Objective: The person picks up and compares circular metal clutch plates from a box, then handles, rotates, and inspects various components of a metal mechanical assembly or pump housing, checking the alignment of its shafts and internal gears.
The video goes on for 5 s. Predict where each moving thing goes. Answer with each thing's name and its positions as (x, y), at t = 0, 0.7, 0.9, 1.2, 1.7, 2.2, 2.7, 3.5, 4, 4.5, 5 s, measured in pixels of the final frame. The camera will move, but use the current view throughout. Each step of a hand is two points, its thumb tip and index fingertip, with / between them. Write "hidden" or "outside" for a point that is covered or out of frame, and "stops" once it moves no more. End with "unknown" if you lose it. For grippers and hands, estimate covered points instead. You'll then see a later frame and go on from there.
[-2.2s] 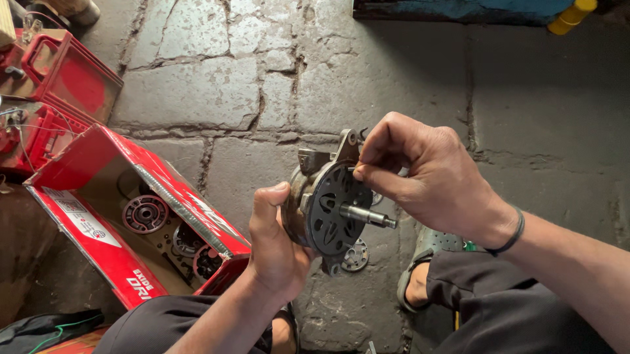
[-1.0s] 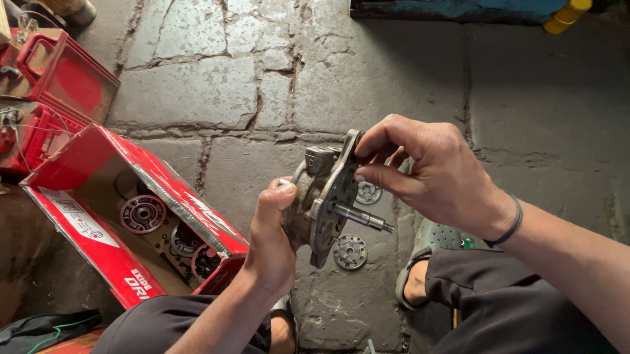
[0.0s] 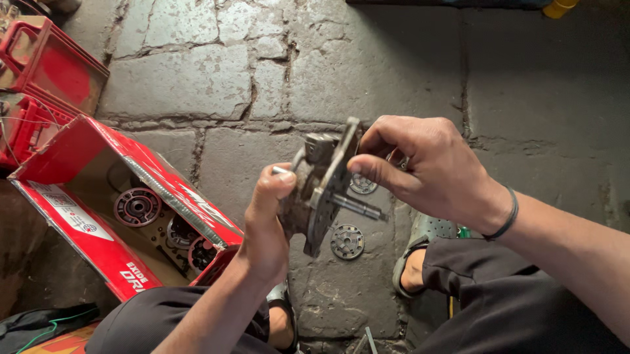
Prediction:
metal pump housing with shaft: (320, 192) (299, 166) (301, 164) (297, 161) (300, 161) (304, 164) (304, 163) (308, 162) stops
left hand: (285, 176)/(301, 167) (270, 167)/(270, 140) (273, 168)/(272, 144) (270, 168)/(270, 146) (275, 170)/(270, 145) (282, 171)/(272, 140) (280, 168)/(273, 139) (286, 170)/(272, 138) (289, 170)/(272, 139) stops
right hand: (353, 169)/(364, 156) (375, 143)/(375, 214) (363, 158)/(367, 209) (370, 180)/(359, 170) (372, 175)/(358, 162) (366, 166)/(360, 189) (365, 157)/(346, 183) (365, 157)/(351, 184) (366, 169)/(355, 175) (368, 172)/(364, 169) (369, 159)/(361, 176)

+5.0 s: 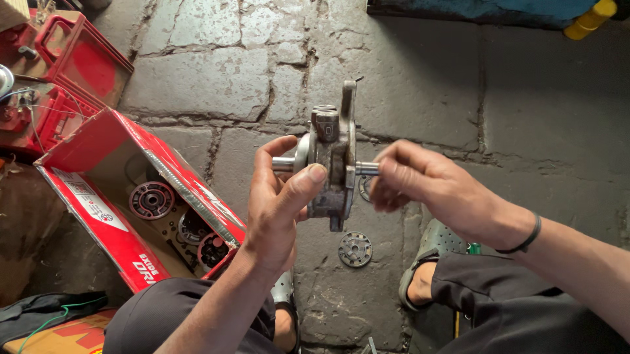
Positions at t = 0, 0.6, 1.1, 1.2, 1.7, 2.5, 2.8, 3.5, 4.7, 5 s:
metal pump housing with shaft: (332, 163) (328, 163) (328, 163) (328, 163) (329, 162) (345, 162) (365, 175) (364, 208) (368, 216) (371, 218)
left hand: (314, 172)/(294, 141) (311, 174)/(296, 145) (314, 167)/(294, 138) (310, 172)/(295, 143) (312, 168)/(295, 140) (341, 211)/(302, 133) (370, 243)/(312, 128) (373, 262)/(333, 141) (378, 261)/(351, 163) (377, 265)/(353, 166)
right hand: (389, 164)/(378, 181) (387, 172)/(378, 190) (386, 177)/(370, 175) (388, 179)/(375, 171) (382, 158)/(368, 178) (400, 152)/(377, 194) (413, 167)/(386, 183) (415, 176)/(402, 205) (415, 209)/(414, 208) (398, 187)/(392, 211)

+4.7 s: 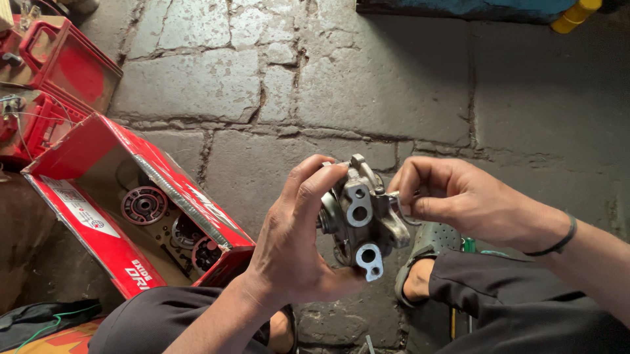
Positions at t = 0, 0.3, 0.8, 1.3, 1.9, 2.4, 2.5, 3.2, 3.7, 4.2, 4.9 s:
metal pump housing with shaft: (359, 216) (362, 218) (361, 217) (363, 217) (334, 206) (323, 198) (321, 197) (325, 197) (325, 199) (325, 200) (324, 208)
thin perforated round metal plate: hidden hidden hidden hidden hidden (346, 199) (344, 198) (347, 199) (347, 200) (346, 200) (335, 211)
left hand: (370, 262)/(338, 164) (370, 266)/(341, 167) (366, 262)/(341, 167) (363, 264)/(347, 177) (340, 256)/(323, 150) (316, 237)/(319, 148) (313, 237)/(317, 151) (320, 237)/(318, 151) (320, 238)/(317, 149) (321, 238)/(319, 150) (278, 203)/(316, 194)
right hand: (407, 208)/(406, 207) (389, 185)/(384, 210) (388, 186)/(385, 203) (396, 188)/(389, 198) (399, 182)/(396, 219) (411, 188)/(392, 183) (417, 174)/(398, 202) (404, 204)/(391, 187) (395, 206)/(389, 182) (397, 209)/(384, 186) (428, 213)/(387, 199)

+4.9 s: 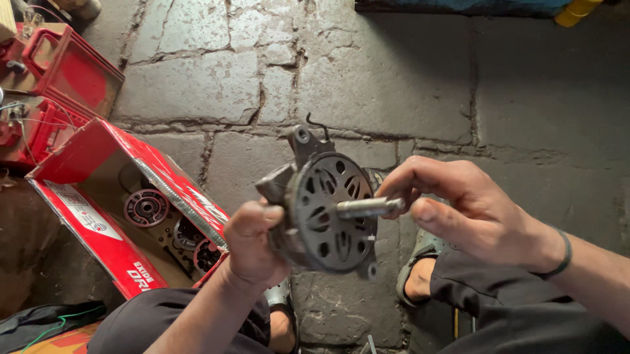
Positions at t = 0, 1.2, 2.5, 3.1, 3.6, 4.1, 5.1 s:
metal pump housing with shaft: (323, 208) (326, 221) (333, 230) (312, 206) (308, 206) (304, 202) (313, 203)
thin perforated round metal plate: (335, 211) (341, 225) (350, 234) (318, 207) (310, 205) (306, 199) (326, 201)
left hand: (277, 204)/(316, 195) (278, 209)/(329, 195) (294, 215)/(341, 201) (253, 177)/(312, 174) (238, 168)/(316, 166) (235, 161)/(318, 157) (261, 172)/(309, 173)
right hand: (424, 213)/(385, 199) (367, 257)/(355, 180) (384, 260)/(389, 230) (379, 243)/(371, 200) (376, 230)/(369, 210) (371, 208)/(359, 202) (369, 209)/(363, 213)

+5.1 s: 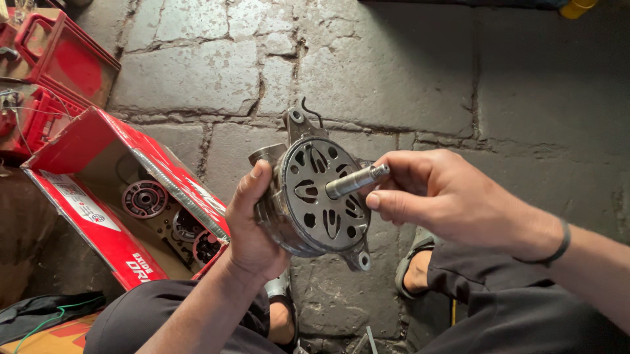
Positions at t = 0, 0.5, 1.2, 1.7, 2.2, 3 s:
thin perforated round metal plate: (327, 193) (327, 189) (335, 194) (343, 185) (336, 189) (320, 186)
left hand: (260, 163)/(310, 164) (263, 165)/(309, 167) (278, 170)/(322, 178) (274, 164)/(320, 167) (272, 161)/(316, 165) (254, 155)/(306, 158)
right hand: (371, 201)/(365, 205) (362, 225)/(374, 209) (367, 223)/(364, 184) (383, 211)/(378, 181) (377, 218)/(377, 185) (375, 197)/(367, 180)

